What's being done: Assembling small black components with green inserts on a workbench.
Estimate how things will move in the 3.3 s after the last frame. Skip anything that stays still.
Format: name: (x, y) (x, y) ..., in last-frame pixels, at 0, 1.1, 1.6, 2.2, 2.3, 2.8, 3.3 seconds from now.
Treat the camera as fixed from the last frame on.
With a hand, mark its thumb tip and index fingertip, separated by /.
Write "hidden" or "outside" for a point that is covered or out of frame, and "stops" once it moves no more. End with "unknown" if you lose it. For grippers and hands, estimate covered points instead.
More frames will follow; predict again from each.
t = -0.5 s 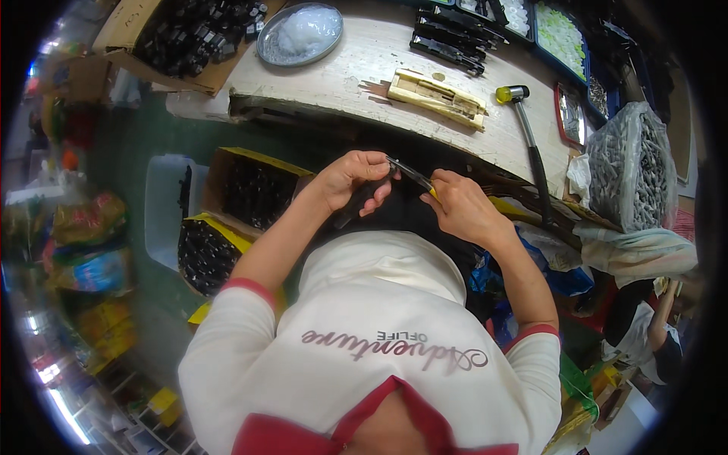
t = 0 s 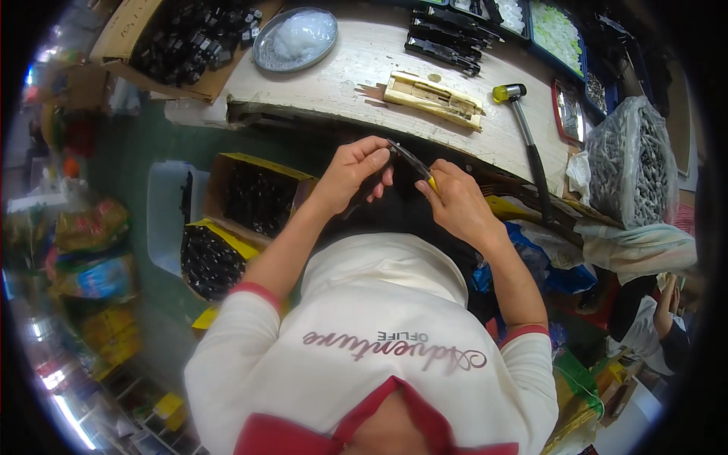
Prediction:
long black plastic component: (366, 184) (374, 179) (376, 164) (374, 165) (375, 164) (365, 195) (355, 190)
yellow-handled needle-nose pliers: (427, 175) (434, 179) (433, 190) (434, 182) (434, 182) (440, 187) (429, 183)
left hand: (388, 155)/(395, 157) (387, 148)/(396, 143) (387, 158)/(392, 154) (396, 166)/(395, 154) (396, 166)/(394, 152) (399, 165)/(402, 170) (363, 149)/(381, 162)
right hand: (420, 186)/(434, 188) (429, 194)/(438, 182) (428, 202)/(442, 200) (425, 197)/(437, 188) (425, 197)/(438, 188) (436, 202)/(448, 194) (423, 199)/(437, 198)

